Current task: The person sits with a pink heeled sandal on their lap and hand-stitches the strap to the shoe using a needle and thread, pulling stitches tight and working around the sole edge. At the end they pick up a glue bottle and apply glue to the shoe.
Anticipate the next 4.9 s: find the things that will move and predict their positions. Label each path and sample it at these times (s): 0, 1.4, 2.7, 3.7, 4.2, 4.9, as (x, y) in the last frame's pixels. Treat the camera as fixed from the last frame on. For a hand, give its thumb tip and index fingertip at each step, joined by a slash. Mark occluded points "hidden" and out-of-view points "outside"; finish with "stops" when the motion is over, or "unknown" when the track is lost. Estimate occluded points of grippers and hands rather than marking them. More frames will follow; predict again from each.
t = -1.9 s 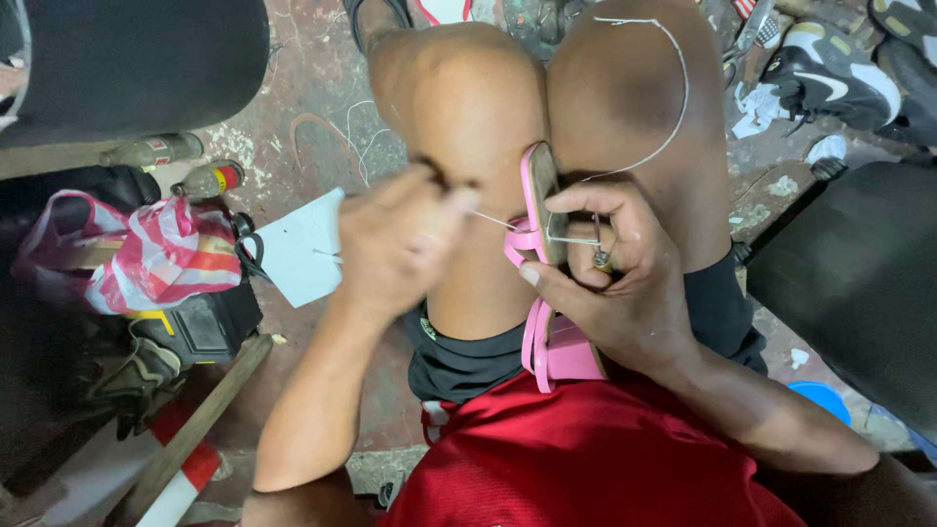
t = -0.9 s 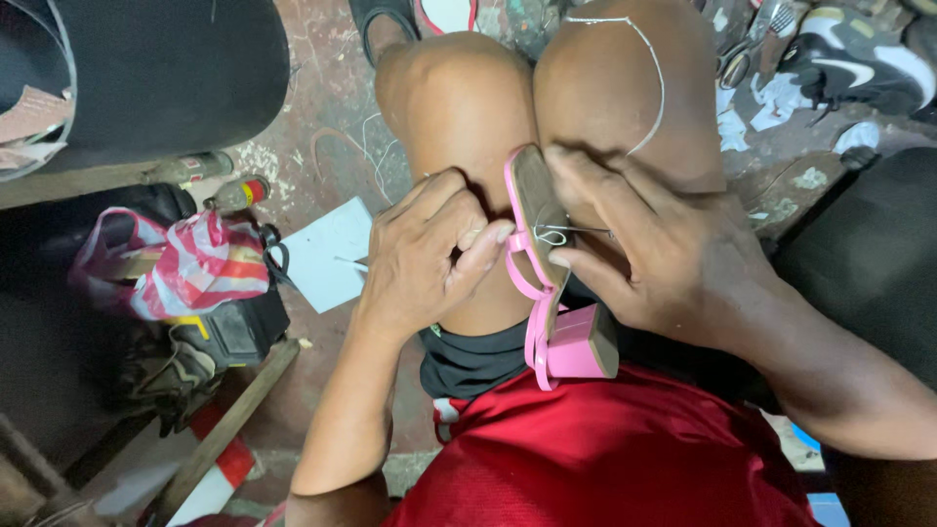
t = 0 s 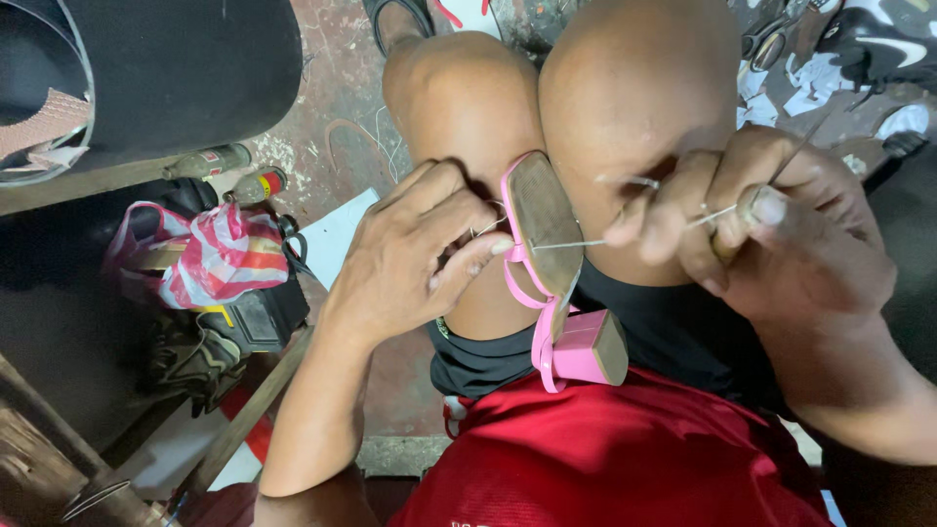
pink heeled sandal: (552, 278) (542, 296) (564, 295) stops
stitching awl with brass-colored handle: (732, 234) (686, 307) (598, 277) (583, 264) (652, 271) (656, 268)
white thread: (578, 244) (566, 250) (595, 289) (501, 252) (457, 235) (512, 263)
left hand: (509, 249)/(488, 228) (519, 310)/(488, 274) (563, 310)/(546, 253) (574, 299)/(538, 240) (381, 215)/(351, 178) (482, 249)/(503, 247)
right hand: (760, 198)/(724, 232) (641, 291)/(629, 257) (657, 298)/(597, 262) (607, 274)/(592, 257) (632, 278)/(601, 245) (637, 273)/(610, 247)

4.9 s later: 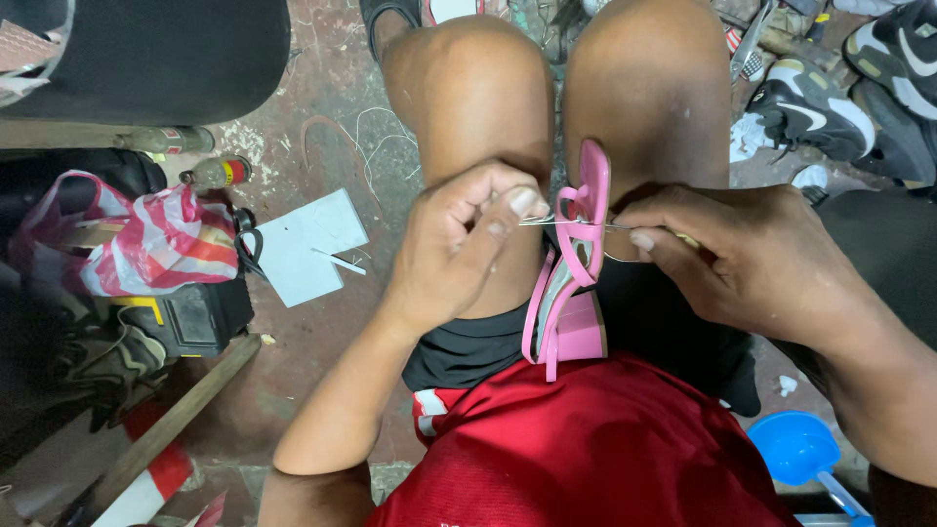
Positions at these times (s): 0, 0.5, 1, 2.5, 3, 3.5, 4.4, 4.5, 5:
pink heeled sandal: (575, 266) (576, 265) (573, 262) (583, 262) (591, 274) (585, 263) (596, 293) (595, 287) (581, 300)
stitching awl with brass-colored handle: (668, 236) (622, 227) (614, 223) (629, 219) (650, 231) (671, 244) (722, 225) (735, 219) (703, 226)
white thread: (539, 221) (576, 220) (575, 217) (628, 207) (631, 217) (591, 210) (629, 225) (644, 220) (611, 235)
left hand: (514, 203)/(530, 207) (556, 226)/(573, 203) (554, 223)/(564, 199) (629, 247)/(622, 189) (619, 235)/(622, 202) (570, 202)/(574, 196) (628, 241)/(663, 149) (635, 227)/(655, 144) (611, 251)/(657, 140)
right hand: (648, 242)/(627, 216) (645, 237)/(633, 216) (643, 237)/(637, 219) (646, 215)/(691, 211) (634, 243)/(680, 221) (619, 238)/(630, 231) (665, 235)/(661, 235) (676, 226)/(672, 219) (637, 236)/(642, 224)

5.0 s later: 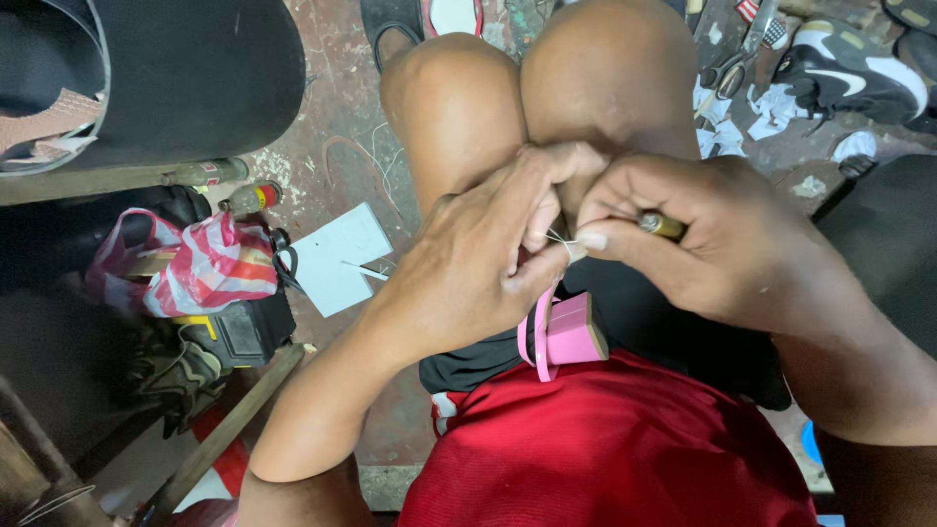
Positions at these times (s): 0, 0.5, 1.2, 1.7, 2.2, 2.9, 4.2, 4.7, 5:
pink heeled sandal: (548, 305) (544, 309) (533, 266) (536, 261) (538, 263) (510, 262) (528, 249) (526, 247) (526, 240)
stitching awl with brass-colored handle: (656, 224) (764, 28) (631, 224) (646, 223) (641, 224) (567, 226) (577, 204) (649, 194) (680, 145)
white thread: (564, 240) (603, 158) (577, 206) (629, 196) (634, 194) (548, 207) (524, 210) (552, 214) (564, 199)
left hand: (567, 255)/(588, 146) (564, 254)/(549, 103) (476, 207)/(482, 131) (479, 208)/(482, 187) (505, 211)/(508, 195) (482, 210)/(481, 185) (488, 200)/(456, 218) (455, 218)/(465, 211) (472, 209)/(460, 184)
right hand: (590, 239)/(596, 227) (771, 46)/(772, 35) (589, 250)/(580, 184) (583, 239)/(593, 155) (578, 243)/(583, 155) (513, 250)/(519, 170) (542, 243)/(547, 160) (595, 200)/(604, 203) (650, 157)/(648, 199)

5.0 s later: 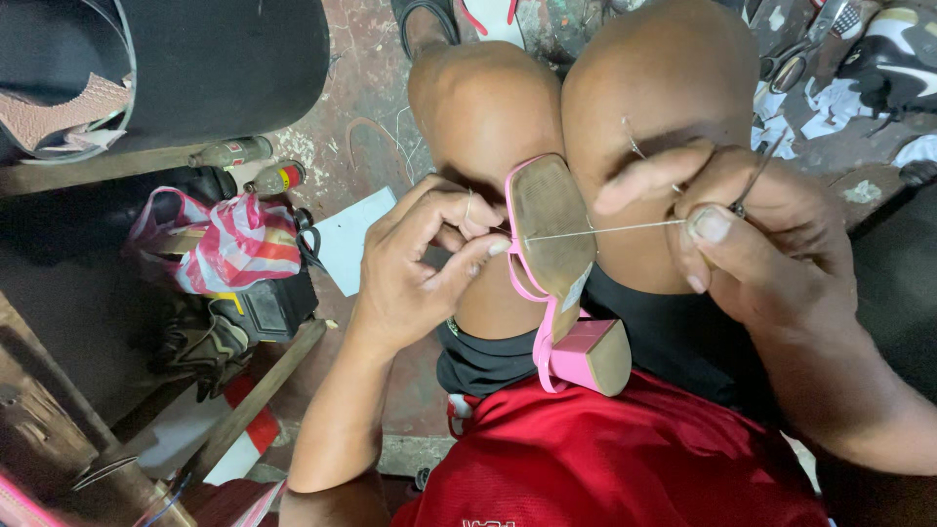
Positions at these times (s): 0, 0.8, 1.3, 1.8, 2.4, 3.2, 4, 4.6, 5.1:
pink heeled sandal: (558, 275) (560, 269) (559, 281) (559, 294) (544, 300) (571, 294) stops
stitching awl with brass-colored handle: (738, 206) (654, 198) (731, 257) (665, 321) (599, 317) (600, 264) (611, 300) (596, 293) (589, 265)
white thread: (600, 230) (571, 238) (611, 220) (605, 231) (623, 214) stops
left hand: (503, 238)/(491, 214) (512, 236)/(469, 228) (540, 281)/(516, 238) (520, 297)/(508, 253) (528, 317)/(502, 264) (574, 298)/(562, 230) (555, 300)/(540, 246) (565, 306)/(541, 249) (569, 308)/(551, 248)
right hand: (703, 217)/(696, 256) (607, 205)/(624, 234) (745, 212)/(714, 223) (624, 297)/(597, 269) (575, 301)/(541, 282) (643, 287)/(609, 253) (619, 308)/(585, 280) (617, 302)/(582, 273) (633, 299)/(593, 268)

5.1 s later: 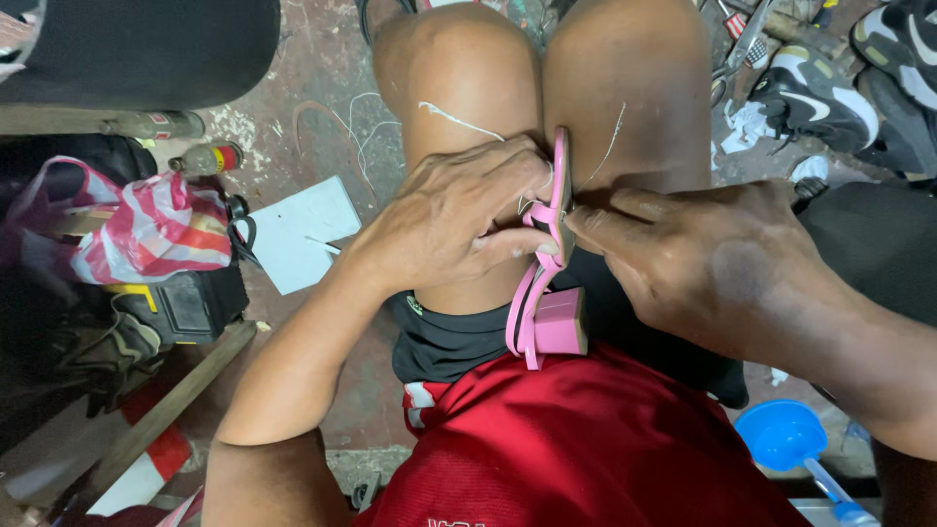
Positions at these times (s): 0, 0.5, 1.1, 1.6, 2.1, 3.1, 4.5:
pink heeled sandal: (549, 255) (558, 255) (558, 255) (558, 255) (570, 263) (592, 261) (608, 256)
stitching awl with brass-colored handle: (574, 217) (580, 221) (602, 222) (621, 223) (639, 224) (669, 214) (693, 217)
white thread: (520, 161) (495, 190) (514, 200) (509, 168) (477, 175) (491, 186) (517, 194)
left hand: (556, 257)/(538, 198) (449, 186)/(450, 189) (497, 205)/(486, 178) (465, 149)/(460, 132) (536, 209)/(555, 174) (579, 236)/(582, 193) (585, 253)/(597, 205)
right hand: (615, 249)/(577, 219) (609, 234)/(598, 219) (642, 227)/(600, 214) (652, 225)/(619, 212) (675, 225)/(631, 211) (688, 216)/(671, 206) (685, 219)/(675, 207)

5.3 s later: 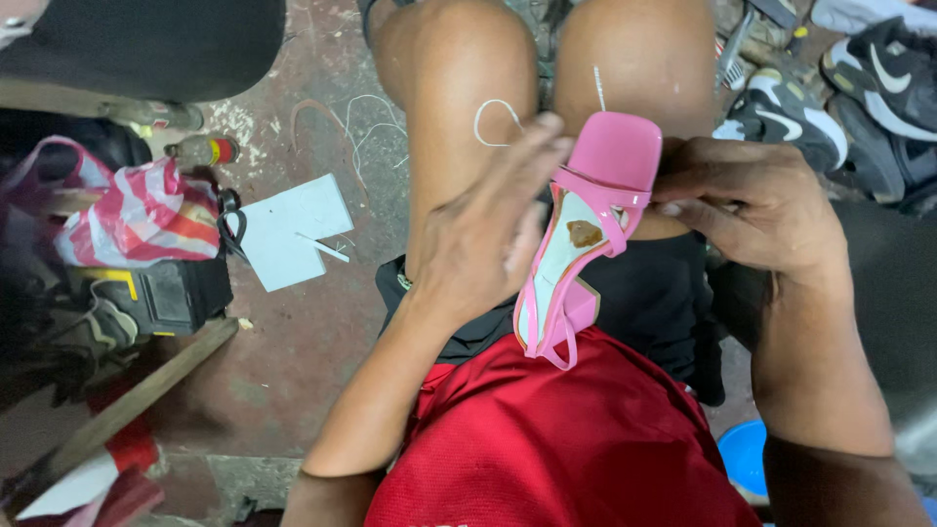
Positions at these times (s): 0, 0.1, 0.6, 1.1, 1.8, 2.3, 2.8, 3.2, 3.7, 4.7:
stitching awl with brass-colored handle: (666, 202) (660, 201) (674, 203) (699, 200) (706, 201) (702, 200) (664, 200) (658, 202) (679, 209) (617, 201)
white thread: (495, 129) (495, 129) (495, 129) (511, 153) (525, 213) (539, 189) (493, 209) (544, 217) (544, 222) (563, 209)
left hand: (526, 221)/(548, 162) (568, 218)/(569, 145) (572, 228)/(571, 199) (553, 207)/(548, 187) (439, 246)/(438, 232) (543, 200)/(535, 179) (338, 209)/(319, 183) (537, 224)/(527, 213) (537, 218)/(570, 214) (555, 218)/(566, 207)
right hand: (667, 204)/(658, 192) (670, 203)/(658, 190) (675, 205)/(659, 194) (666, 204)/(659, 190) (661, 204)/(654, 190) (669, 203)/(658, 190) (667, 205)/(658, 190) (673, 208)/(659, 192) (652, 205)/(635, 193) (640, 206)/(630, 198)

